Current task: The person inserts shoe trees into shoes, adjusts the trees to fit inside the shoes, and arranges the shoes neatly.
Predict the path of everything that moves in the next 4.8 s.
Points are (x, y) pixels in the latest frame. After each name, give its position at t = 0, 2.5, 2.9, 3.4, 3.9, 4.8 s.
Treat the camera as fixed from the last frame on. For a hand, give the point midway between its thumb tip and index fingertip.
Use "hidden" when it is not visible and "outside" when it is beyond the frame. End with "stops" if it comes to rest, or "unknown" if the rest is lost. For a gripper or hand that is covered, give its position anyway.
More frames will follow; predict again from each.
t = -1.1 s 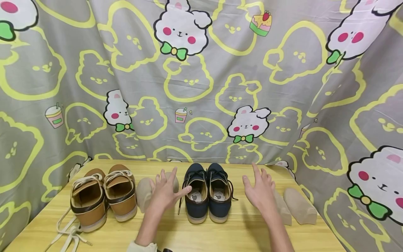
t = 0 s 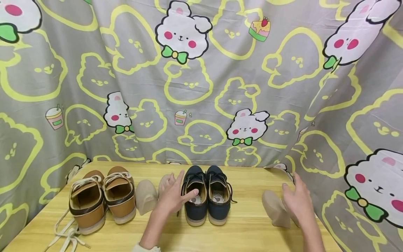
beige shoe tree: (290, 209) (295, 194) (288, 186) (281, 184) (279, 184) (273, 183)
left hand: (190, 181) (187, 176) (191, 178) (196, 180) (197, 181) (199, 188)
right hand: (293, 177) (305, 204) (297, 195) (291, 192) (289, 191) (282, 190)

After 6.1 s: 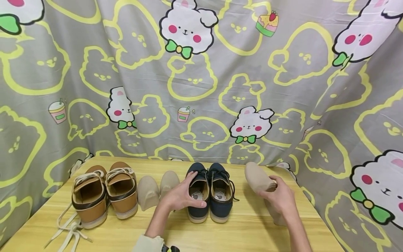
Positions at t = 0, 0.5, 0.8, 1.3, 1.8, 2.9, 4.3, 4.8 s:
beige shoe tree: (258, 178) (248, 173) (238, 173) (224, 173) (216, 177) (212, 183) (204, 186) (202, 186)
right hand: (265, 185) (254, 180) (243, 178) (231, 176) (225, 179) (222, 180) (209, 183) (205, 183)

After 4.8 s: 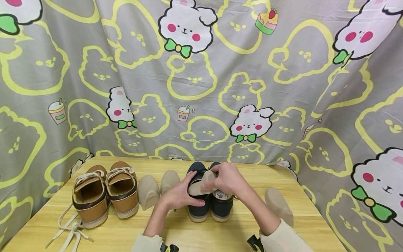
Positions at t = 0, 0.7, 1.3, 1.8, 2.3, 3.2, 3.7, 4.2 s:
right hand: (205, 182) (201, 184) (198, 185) (199, 186) (197, 180) (195, 181) (196, 180) (199, 177)

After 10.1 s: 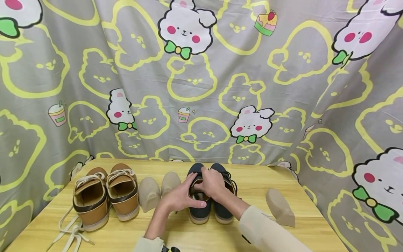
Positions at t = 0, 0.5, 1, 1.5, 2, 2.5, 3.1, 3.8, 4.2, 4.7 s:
right hand: (198, 181) (198, 181) (198, 181) (199, 180) (198, 179) (197, 181) (198, 179) (217, 169) (230, 168) (248, 169)

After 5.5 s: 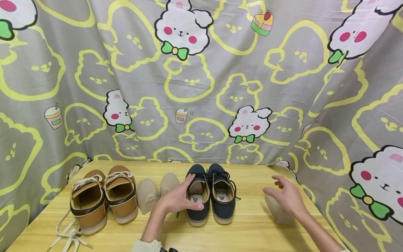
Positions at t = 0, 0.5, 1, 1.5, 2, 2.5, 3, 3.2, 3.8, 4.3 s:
beige shoe tree: (277, 209) (277, 209) (277, 205) (274, 202) (271, 197) (272, 196) (272, 195) (273, 195) (272, 193) (272, 190)
right hand: (270, 184) (277, 193) (282, 203) (280, 205) (278, 202) (277, 205) (277, 202) (278, 202) (277, 200) (276, 197)

